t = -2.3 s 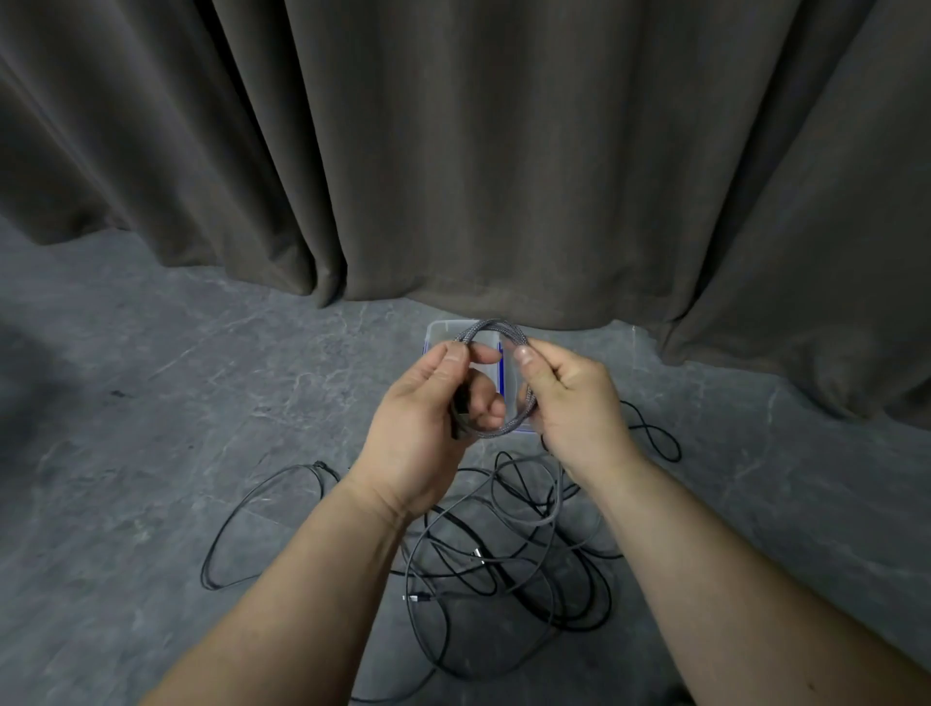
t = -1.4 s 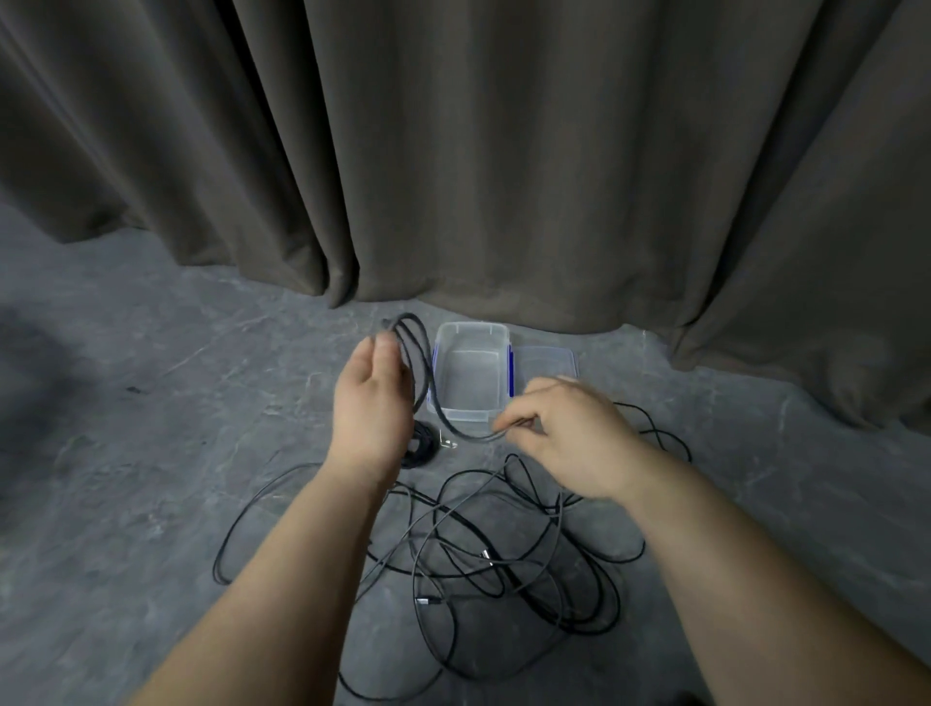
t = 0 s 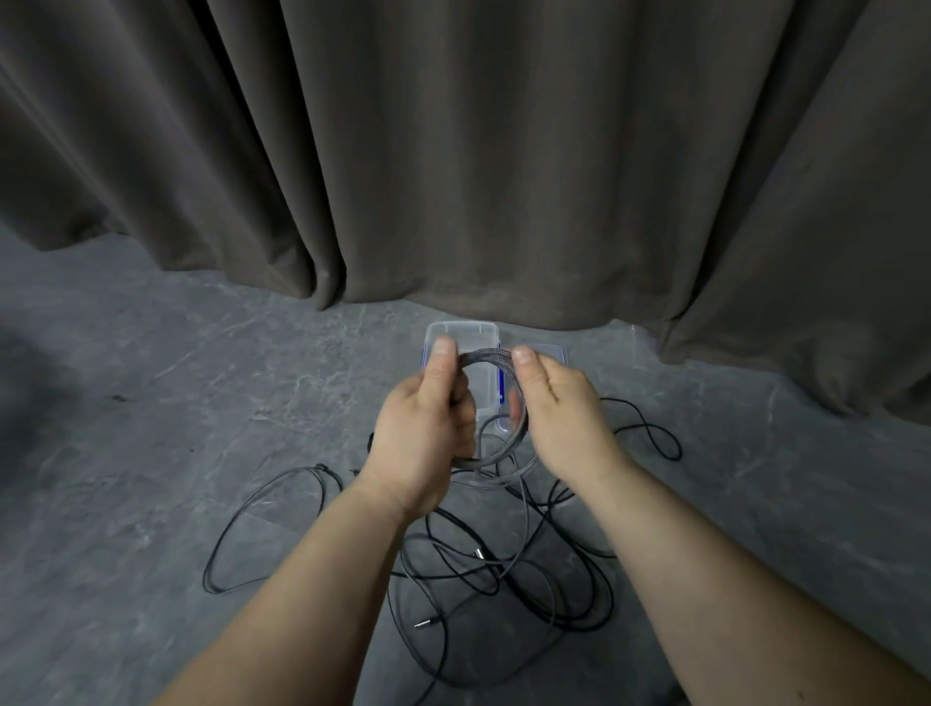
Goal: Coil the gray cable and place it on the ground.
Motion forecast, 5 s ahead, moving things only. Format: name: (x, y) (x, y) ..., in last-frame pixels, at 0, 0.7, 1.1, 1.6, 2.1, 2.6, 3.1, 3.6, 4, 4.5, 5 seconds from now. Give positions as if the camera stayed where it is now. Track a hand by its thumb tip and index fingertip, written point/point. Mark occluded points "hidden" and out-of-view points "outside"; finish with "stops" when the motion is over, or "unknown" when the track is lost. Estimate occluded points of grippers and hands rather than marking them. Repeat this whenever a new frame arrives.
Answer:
gray braided cable: (489, 408) (429, 373) (333, 364) (336, 362) (333, 84) hidden hidden hidden hidden hidden hidden
left hand: (451, 336)/(442, 398) (376, 325)/(379, 365) (279, 345)/(295, 368) (299, 343)/(307, 369) outside/(252, 48) unknown
right hand: (518, 344)/(491, 377) (497, 417)/(486, 404) (534, 372)/(538, 378) (527, 370)/(514, 357) outside outside unknown

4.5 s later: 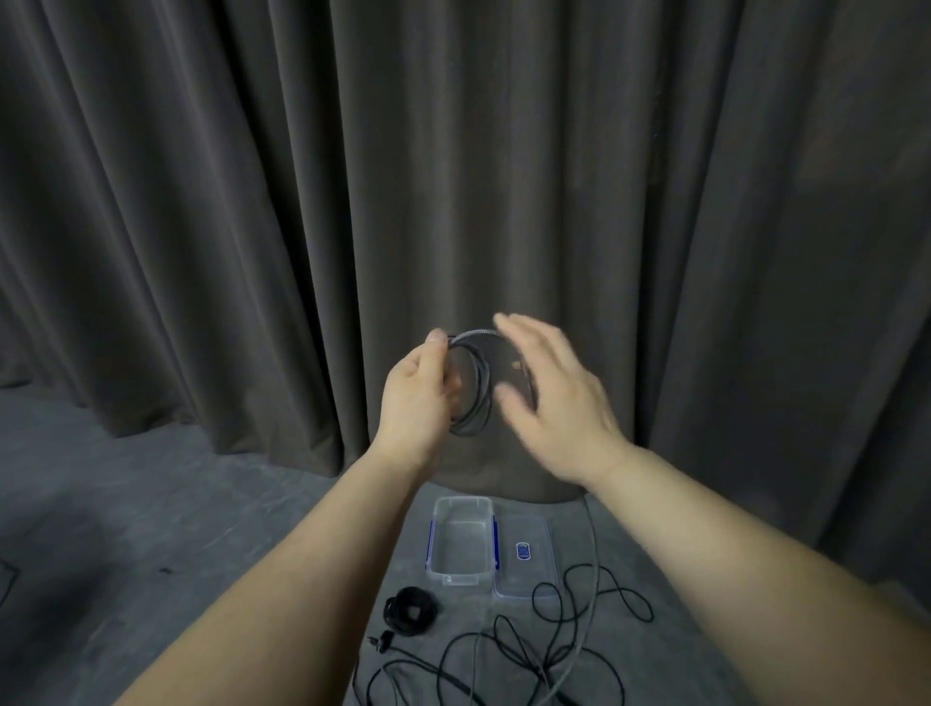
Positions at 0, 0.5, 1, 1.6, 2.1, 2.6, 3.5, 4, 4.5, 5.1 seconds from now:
gray braided cable: (470, 381) (490, 379) (488, 379) (467, 365) (378, 339) (444, 374) (491, 369) (498, 374) (507, 364) (511, 373)
left hand: (442, 333)/(435, 371) (461, 322)/(474, 371) (457, 323)/(502, 347) (438, 319)/(441, 359) (354, 309)/(363, 348) (426, 327)/(433, 380) (450, 325)/(459, 364) (468, 319)/(512, 352) (478, 320)/(488, 354) (492, 325)/(490, 359)
right hand: (495, 386)/(497, 315) (462, 445)/(499, 310) (458, 438)/(495, 310) (469, 438)/(484, 323) (510, 418)/(504, 427) (463, 362)/(464, 365) (506, 362)/(511, 323) (508, 344)/(485, 349) (513, 364)/(503, 360) (539, 319)/(516, 341)

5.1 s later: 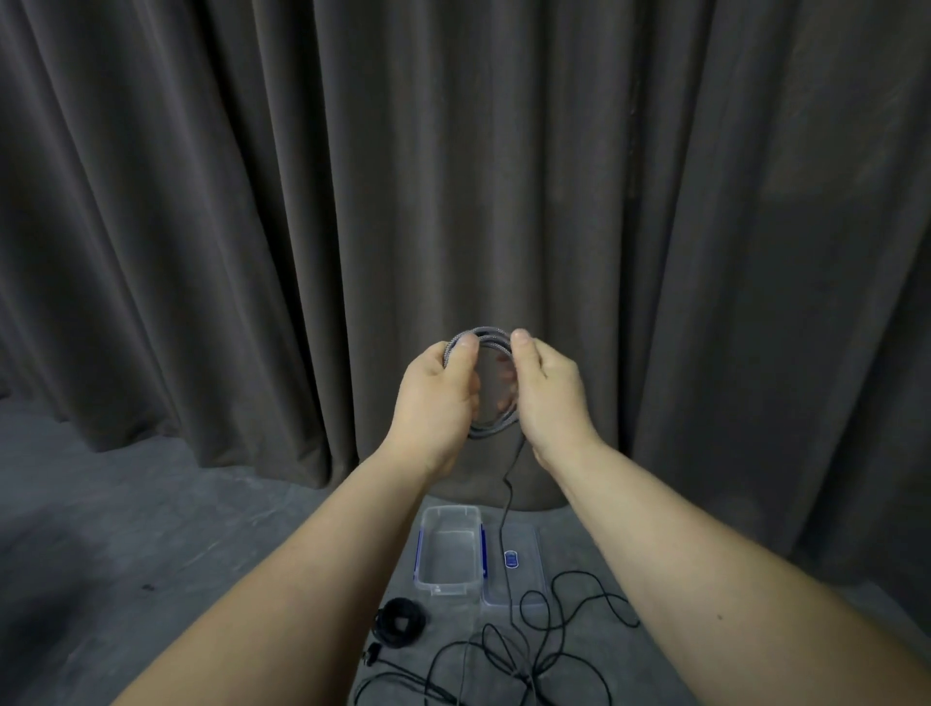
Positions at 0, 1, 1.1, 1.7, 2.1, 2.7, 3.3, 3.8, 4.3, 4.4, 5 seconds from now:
gray braided cable: (487, 383) (495, 379) (490, 379) (363, 332) (405, 346) (442, 386) (470, 382) (486, 376) (469, 362) (474, 366) (472, 352)
left hand: (468, 337)/(467, 369) (487, 357)/(507, 367) (490, 351)/(494, 373) (321, 301)/(322, 319) (403, 323)/(399, 351) (416, 325)/(429, 371) (444, 332)/(448, 370) (464, 335)/(492, 360) (446, 317)/(441, 352) (456, 319)/(456, 358) (442, 306)/(449, 338)
right hand: (514, 330)/(493, 352) (476, 436)/(481, 335) (461, 436)/(473, 339) (542, 410)/(542, 409) (429, 436)/(432, 426) (447, 364)/(459, 350) (485, 324)/(462, 332) (505, 301)/(481, 362) (451, 453)/(471, 294) (449, 443)/(480, 285) (447, 416)/(471, 295)

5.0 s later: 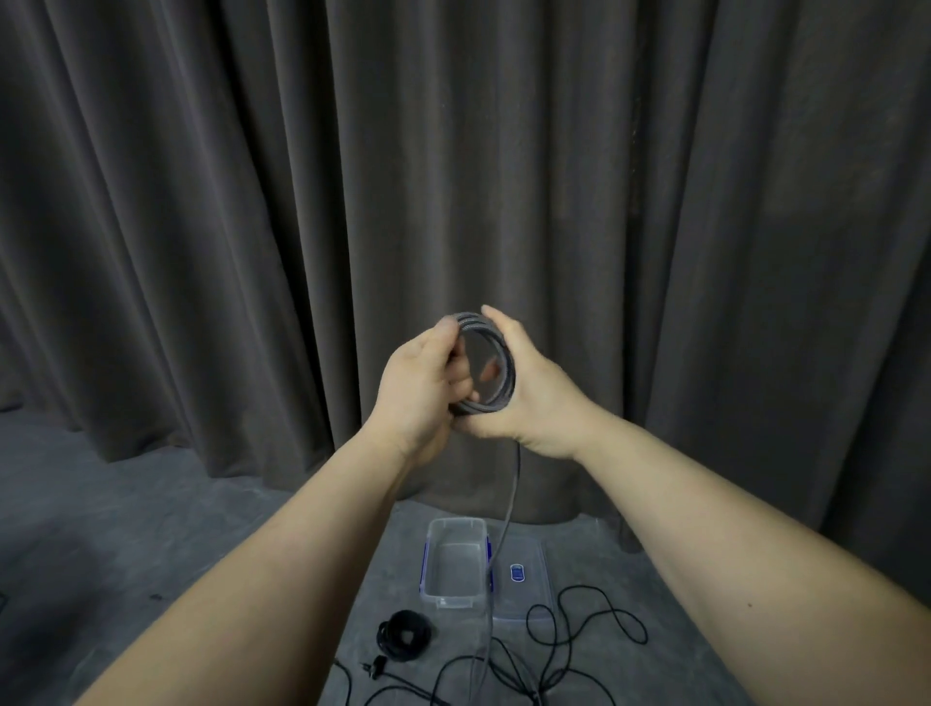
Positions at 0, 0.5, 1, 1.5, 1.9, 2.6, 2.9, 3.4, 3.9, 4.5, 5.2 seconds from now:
gray braided cable: (480, 364) (368, 338) (457, 383) (483, 385) (485, 396) (471, 395) (472, 382) (464, 379) (393, 353) (453, 390) (464, 404)
left hand: (452, 320)/(458, 350) (335, 303)/(356, 329) (422, 339)/(453, 368) (475, 334)/(482, 372) (463, 349)/(479, 331) (441, 341)/(468, 330) (454, 350)/(469, 319) (436, 328)/(459, 324) (364, 308)/(383, 300) (423, 334)/(452, 336) (441, 345)/(474, 352)
right hand: (455, 425)/(478, 310) (495, 415)/(494, 423) (448, 349)/(446, 343) (504, 324)/(480, 351) (500, 325)/(490, 366) (479, 356)/(475, 361) (489, 344)/(477, 350) (477, 343)/(465, 355) (485, 426)/(474, 432) (446, 350)/(498, 354) (475, 358)/(469, 356)

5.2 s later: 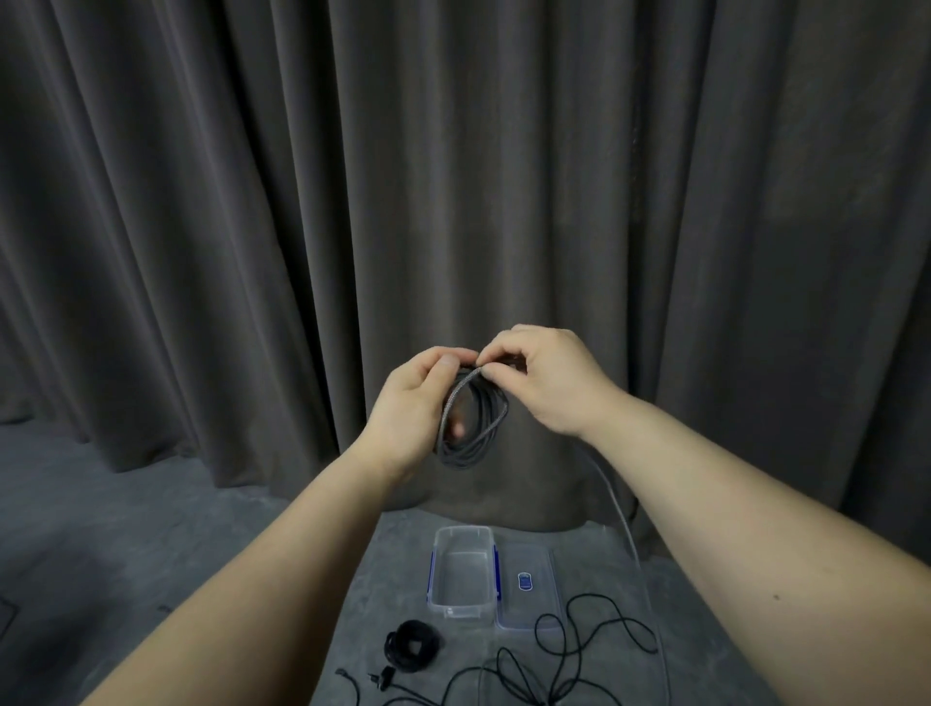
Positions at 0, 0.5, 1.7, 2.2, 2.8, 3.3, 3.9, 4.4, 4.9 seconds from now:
gray braided cable: (471, 412) (469, 404) (466, 408) (475, 396) (477, 386) (468, 387) (490, 404) stops
left hand: (448, 354)/(480, 361) (450, 363)/(471, 353) (456, 352)/(471, 368) (462, 350)/(474, 330) (455, 343)/(471, 329) (441, 339)/(457, 330) (477, 355)/(494, 341) (478, 345)/(501, 343) (475, 341)/(506, 350)
right hand: (481, 367)/(475, 365) (499, 365)/(490, 357) (460, 461)/(479, 318) (443, 466)/(491, 325) (443, 449)/(503, 322) (492, 390)/(519, 345) (489, 369)/(525, 398) (494, 374)/(509, 368) (492, 368)/(508, 383)

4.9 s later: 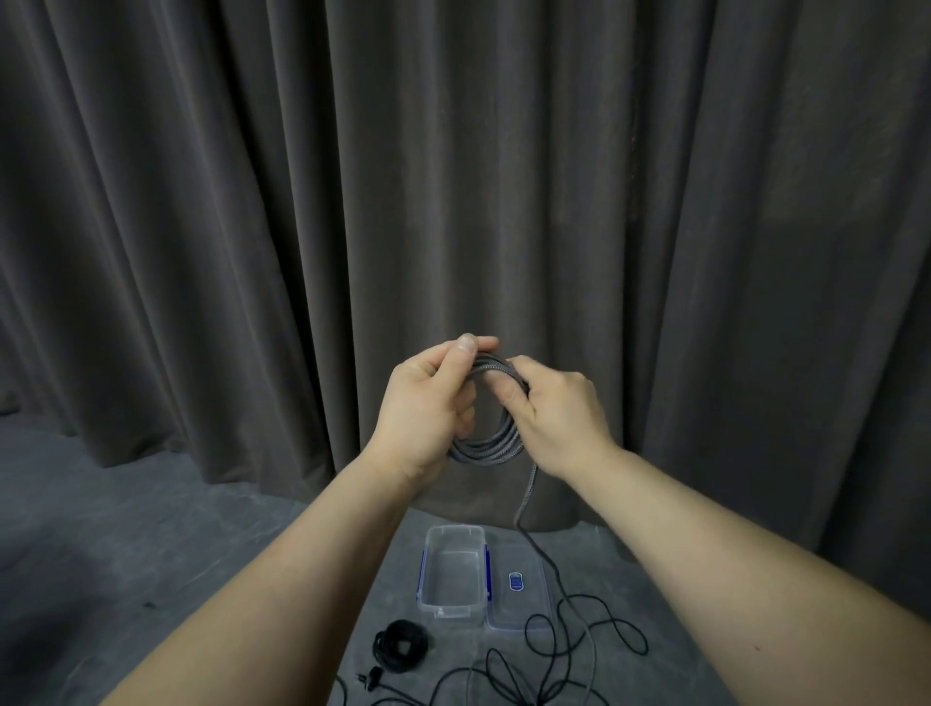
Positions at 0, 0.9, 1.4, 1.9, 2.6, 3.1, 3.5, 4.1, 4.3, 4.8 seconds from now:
gray braided cable: (486, 409) (487, 389) (460, 392) (469, 383) (334, 341) (423, 373) (440, 376) (466, 386) (464, 394) (468, 384)
left hand: (465, 339)/(496, 348) (471, 347)/(484, 324) (444, 340)/(457, 335) (446, 340)/(466, 325) (294, 303)/(303, 289) (398, 328)/(418, 317) (422, 331)/(435, 325) (456, 370)/(471, 345) (442, 382)/(467, 355) (452, 355)/(466, 328)
right hand: (482, 367)/(499, 383) (506, 331)/(488, 355) (472, 365)/(480, 331) (432, 448)/(469, 326) (513, 417)/(509, 422) (455, 402)/(459, 400) (494, 366)/(499, 370) (485, 360)/(509, 372) (519, 301)/(484, 355) (493, 368)/(496, 319)

